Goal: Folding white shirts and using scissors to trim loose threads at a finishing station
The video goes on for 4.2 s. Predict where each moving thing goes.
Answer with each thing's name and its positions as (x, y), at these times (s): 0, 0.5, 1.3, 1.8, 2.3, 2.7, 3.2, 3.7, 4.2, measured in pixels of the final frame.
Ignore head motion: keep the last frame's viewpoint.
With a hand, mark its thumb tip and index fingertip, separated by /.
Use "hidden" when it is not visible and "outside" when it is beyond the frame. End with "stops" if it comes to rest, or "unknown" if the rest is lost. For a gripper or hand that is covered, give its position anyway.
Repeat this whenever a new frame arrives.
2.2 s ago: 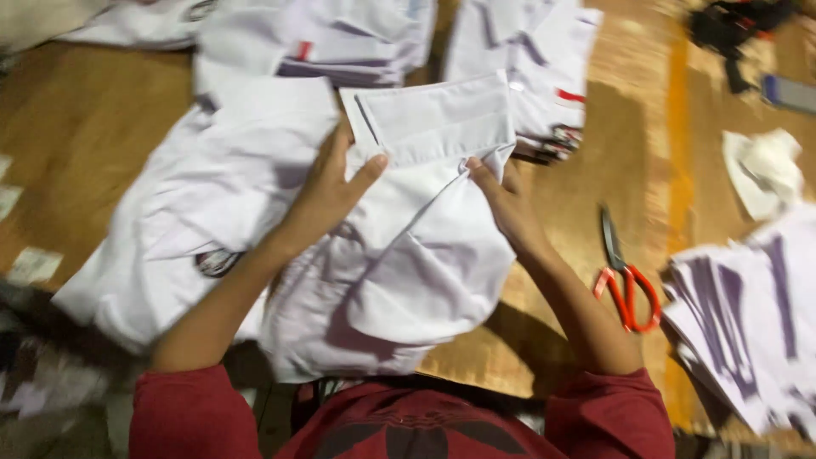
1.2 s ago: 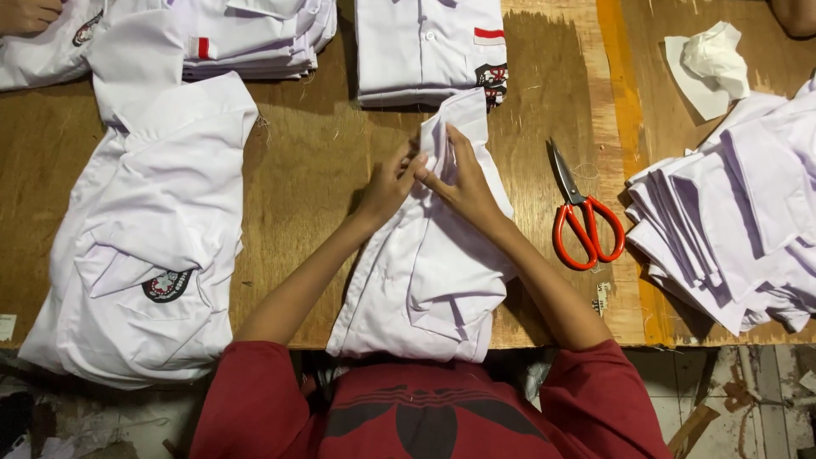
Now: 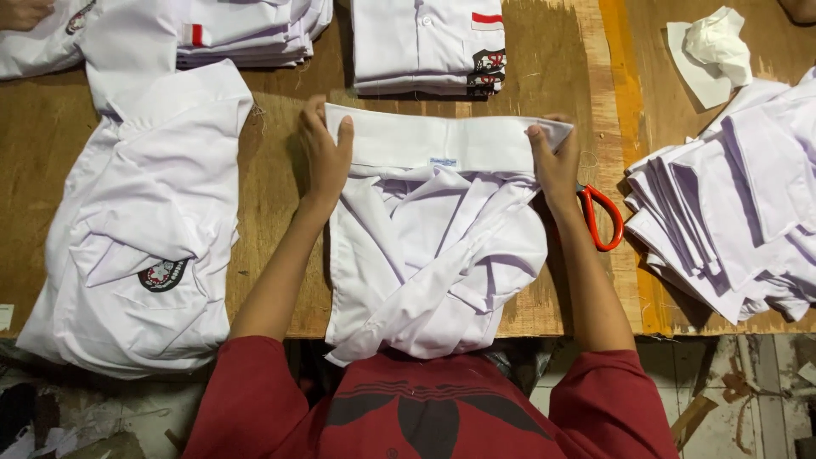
left hand: (346, 117)/(320, 95) (435, 170)/(434, 128) (436, 175)/(432, 122) (433, 175)/(419, 121) (436, 177)/(433, 151) (433, 165)/(423, 162) (415, 159)/(391, 146) (402, 148)/(367, 140) (386, 119)/(352, 127)
right hand: (529, 124)/(542, 117) (501, 131)/(521, 102) (459, 180)/(465, 134) (458, 177)/(466, 137) (460, 184)/(461, 147) (470, 171)/(474, 158) (475, 158)/(489, 148) (487, 161)/(508, 151) (495, 170)/(516, 150)

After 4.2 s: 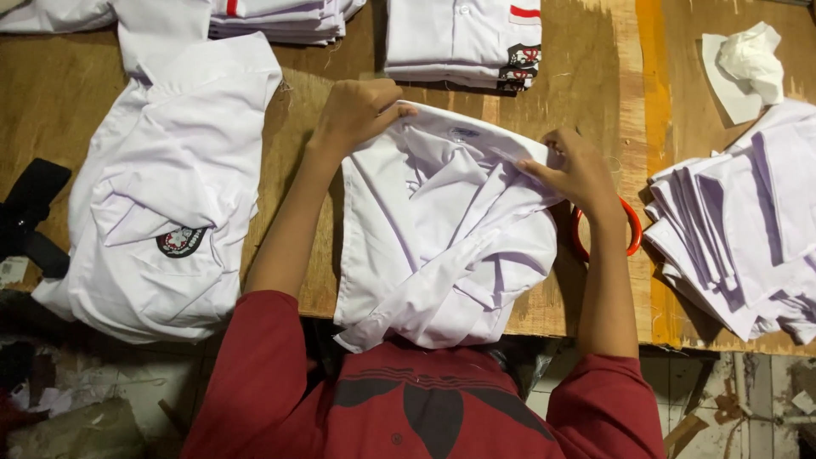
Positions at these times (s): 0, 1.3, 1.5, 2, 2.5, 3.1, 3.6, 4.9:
white shirt with badge: (444, 227) (441, 235) (441, 236) (460, 225) (452, 229) (468, 219) (449, 237) (452, 232)
left hand: (416, 107)/(382, 112) (495, 151)/(493, 142) (504, 145)/(491, 145) (416, 88)/(420, 77) (397, 122)/(401, 104) (444, 102)/(437, 98) (439, 131)/(434, 114) (457, 128)/(449, 117)
right hand: (520, 167)/(542, 149) (532, 162)/(532, 146) (539, 156)/(538, 149) (580, 119)/(594, 118) (568, 137)/(573, 126) (587, 96)/(592, 93) (448, 176)/(454, 140) (507, 286)/(511, 278)

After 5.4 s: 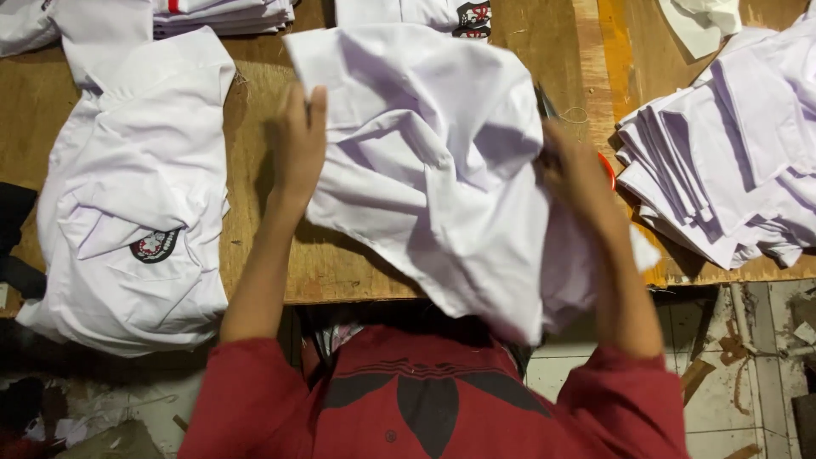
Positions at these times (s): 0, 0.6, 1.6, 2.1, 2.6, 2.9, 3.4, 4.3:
white shirt with badge: (440, 172) (438, 194) (442, 189) (443, 188) (444, 197) (442, 198) (446, 207) (449, 211)
left hand: (319, 89)/(316, 109) (288, 134)/(279, 161) (273, 156)/(294, 127) (246, 127)/(284, 114) (288, 171)/(260, 140) (278, 171)/(185, 127) (356, 128)/(336, 131) (405, 144)/(396, 145)
right hand: (545, 162)/(532, 147) (479, 138)/(482, 113) (588, 201)/(593, 200) (577, 198)/(630, 188) (627, 171)/(630, 157) (608, 192)/(623, 173) (514, 147)/(523, 136) (425, 161)/(423, 156)

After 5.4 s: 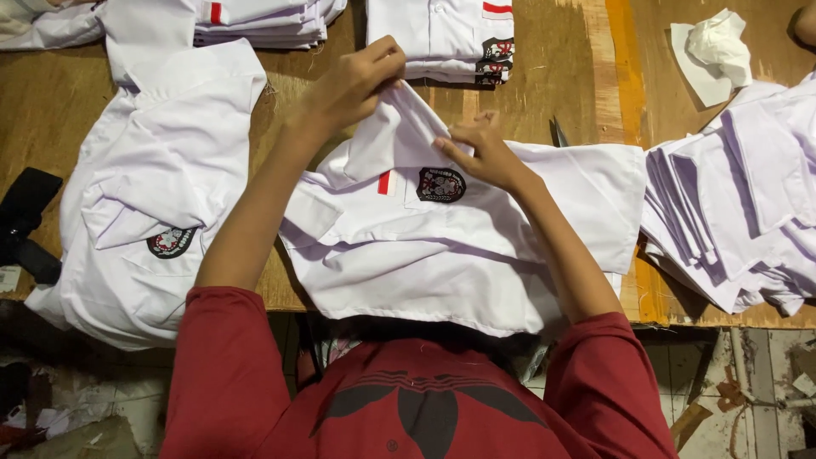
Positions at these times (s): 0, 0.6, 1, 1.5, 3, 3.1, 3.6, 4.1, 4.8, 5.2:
white shirt with badge: (456, 223) (460, 225) (454, 225) (456, 224) (453, 217) (455, 219) (454, 229) (446, 215) (441, 233) (435, 228)
red-handled scissors: (558, 134) (558, 134) (558, 134) (558, 134) (558, 134) (558, 134) (558, 134) (558, 134) (558, 134) (577, 178)
left hand: (395, 80)/(396, 78) (438, 135)/(419, 87) (379, 112)/(368, 101) (336, 121)/(336, 108) (343, 201)/(337, 150) (345, 192)/(345, 158) (402, 217)/(402, 176) (483, 236)/(513, 199) (527, 196)/(512, 197) (539, 200)/(542, 185)
right hand: (437, 144)/(455, 159) (452, 141)/(439, 114) (466, 94)/(453, 68) (452, 94)/(455, 84) (408, 230)/(400, 186) (418, 214)/(407, 183) (451, 205)/(445, 177) (585, 226)/(624, 217) (618, 208)/(617, 202) (584, 214)/(583, 209)

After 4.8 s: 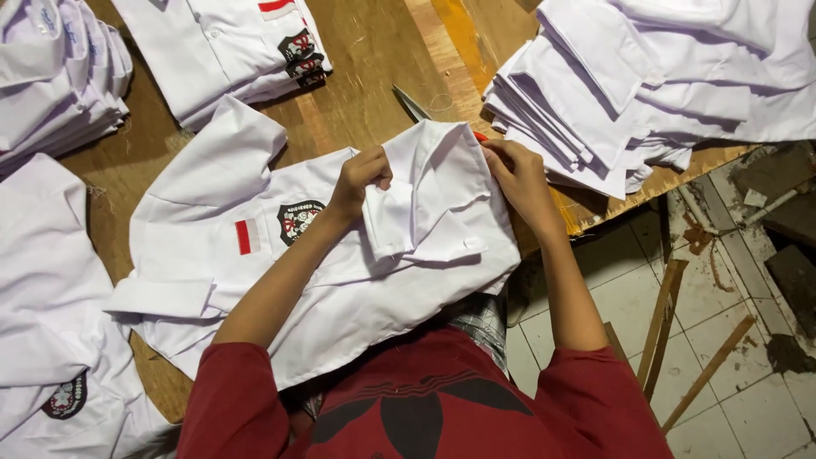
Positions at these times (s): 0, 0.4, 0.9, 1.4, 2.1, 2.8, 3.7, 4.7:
white shirt with badge: (334, 255) (330, 252) (332, 250) (345, 239) (346, 240) (349, 241) (325, 242) (321, 241)
red-handled scissors: (418, 110) (441, 136) (456, 119) (449, 117) (320, 207) (322, 191) (263, 206) (254, 209)
left hand: (399, 179)/(385, 187) (411, 178)/(407, 161) (399, 170)/(405, 146) (426, 129)/(417, 101) (196, 271)/(191, 263) (146, 267)/(152, 272) (116, 262)/(126, 260) (118, 264)/(128, 262)
right hand: (483, 152)/(481, 145) (454, 173)/(452, 168) (453, 159)/(464, 130) (437, 150)/(452, 124) (339, 227)/(315, 193) (335, 206)/(319, 183) (263, 222)/(247, 201) (251, 223)/(250, 203)

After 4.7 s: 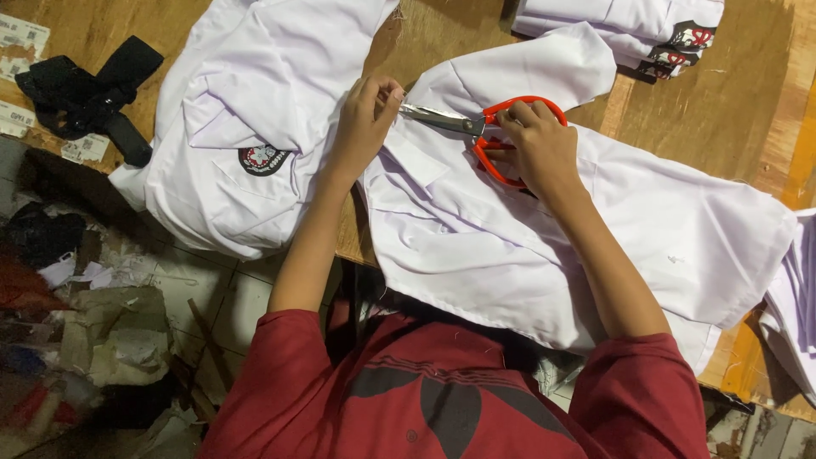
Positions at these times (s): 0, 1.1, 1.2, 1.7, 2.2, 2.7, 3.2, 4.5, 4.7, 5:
white shirt with badge: (542, 210) (552, 216) (552, 216) (552, 216) (554, 223) (556, 227) stops
red-handled scissors: (478, 128) (529, 132) (550, 141) (621, 180) (619, 179) (605, 194) (581, 215) (570, 213) (571, 215) (587, 204)
left hand: (399, 92)/(398, 95) (382, 59)/(381, 61) (375, 53)/(384, 39) (515, 192)/(510, 178) (512, 200)/(503, 189) (511, 179)/(509, 169) (517, 181)/(513, 174) (517, 180)/(514, 175) (517, 180)/(513, 175) (522, 168)/(520, 166)
right hand: (486, 142)/(505, 127) (535, 151)/(546, 127) (556, 164)/(567, 135) (617, 203)/(648, 177) (602, 206)/(641, 175) (604, 220)/(631, 190) (595, 246)/(607, 211) (588, 242)/(592, 211) (586, 242)/(591, 211) (595, 234)/(609, 205)

